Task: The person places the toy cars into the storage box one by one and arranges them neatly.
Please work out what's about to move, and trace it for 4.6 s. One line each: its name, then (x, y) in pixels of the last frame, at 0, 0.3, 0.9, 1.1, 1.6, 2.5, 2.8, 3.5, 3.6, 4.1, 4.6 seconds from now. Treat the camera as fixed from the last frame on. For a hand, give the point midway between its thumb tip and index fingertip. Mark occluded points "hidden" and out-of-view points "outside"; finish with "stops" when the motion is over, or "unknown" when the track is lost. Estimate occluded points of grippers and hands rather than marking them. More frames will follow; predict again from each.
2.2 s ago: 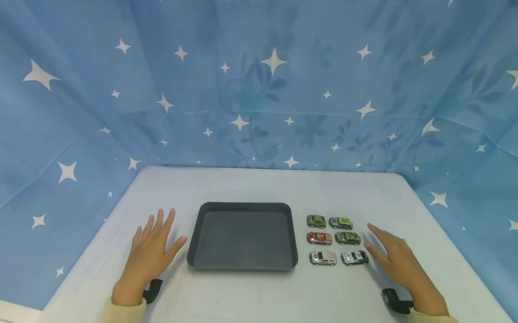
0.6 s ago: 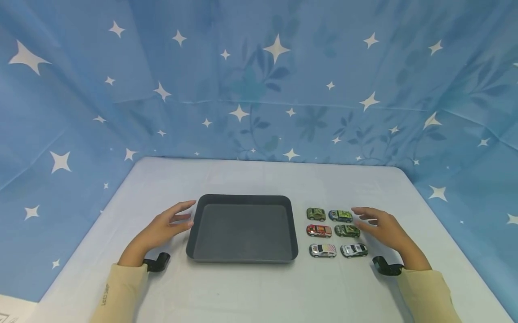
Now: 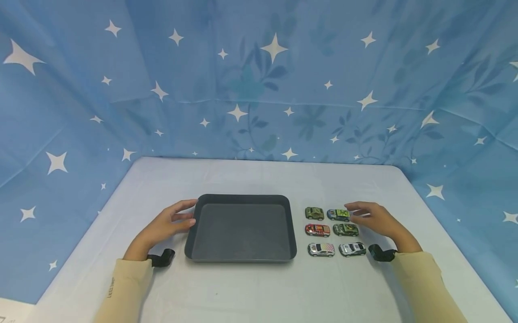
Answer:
lime green and blue toy car: (338, 214) (338, 214) (339, 214) (339, 214) (341, 213) (335, 208) (331, 208) (317, 207) (315, 207) (301, 206) (287, 205)
right hand: (351, 214) (347, 215) (344, 217) (344, 217) (347, 217) (339, 210) (335, 210) (322, 209) (319, 209) (306, 208) (292, 207)

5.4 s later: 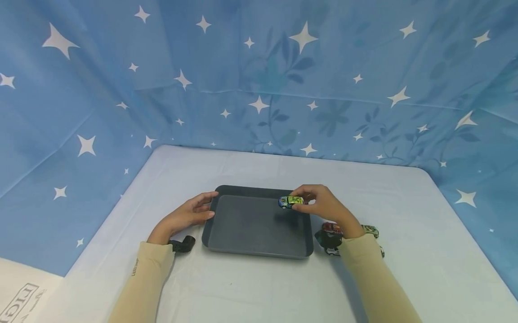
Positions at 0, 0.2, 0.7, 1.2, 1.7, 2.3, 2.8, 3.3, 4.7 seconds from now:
lime green and blue toy car: (291, 202) (287, 202) (278, 200) (267, 199) (255, 198) (244, 198) (239, 199) (234, 200) (232, 203)
right hand: (295, 204) (292, 204) (282, 202) (271, 200) (259, 199) (248, 199) (243, 199) (238, 201) (246, 200)

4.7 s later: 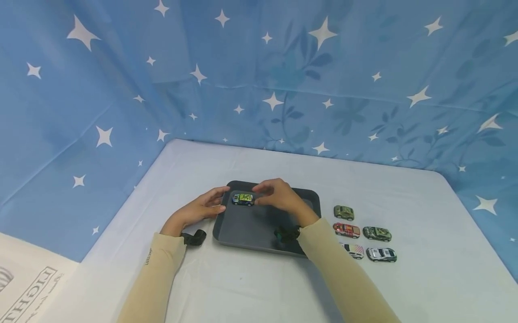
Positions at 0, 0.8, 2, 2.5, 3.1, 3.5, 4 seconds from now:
right hand: (258, 197) (270, 204) (299, 204) (309, 209) (321, 214) (331, 217) (340, 220)

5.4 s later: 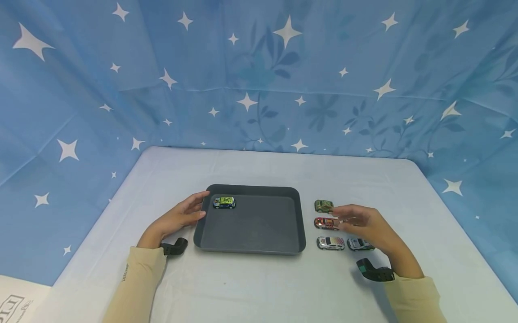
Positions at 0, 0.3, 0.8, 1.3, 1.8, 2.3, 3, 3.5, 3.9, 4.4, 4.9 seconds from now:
dark green camouflage toy car: (356, 223) (356, 223) (356, 223) (356, 223) (356, 223) (356, 222) (355, 219) (351, 218) (344, 217) (334, 215) (324, 213)
right hand: (340, 219) (346, 220) (351, 220) (358, 220) (361, 222) (361, 225) (360, 223) (356, 222) (349, 219) (340, 218) (330, 216)

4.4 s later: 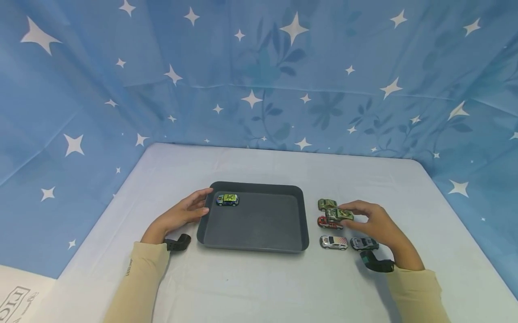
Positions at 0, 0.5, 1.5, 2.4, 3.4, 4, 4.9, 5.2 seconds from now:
dark green camouflage toy car: (339, 214) (330, 213) (313, 213) (296, 216) (277, 218) (266, 218) (252, 219) (248, 217)
right hand: (344, 218) (334, 215) (316, 216) (301, 218) (281, 221) (270, 221) (257, 221) (252, 220)

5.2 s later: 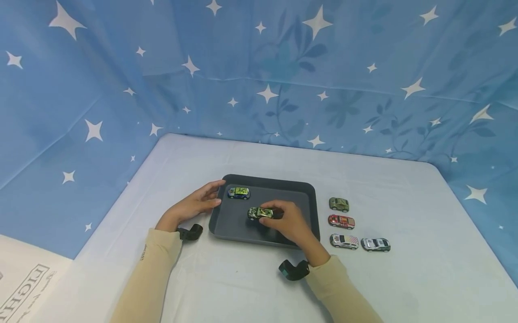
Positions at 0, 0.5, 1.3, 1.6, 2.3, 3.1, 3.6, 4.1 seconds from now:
dark green camouflage toy car: (261, 213) (252, 212) (246, 209) (244, 208) (238, 205) stops
right hand: (264, 216) (255, 214) (250, 211) (247, 210) (243, 207) (241, 205) (244, 206) (248, 215)

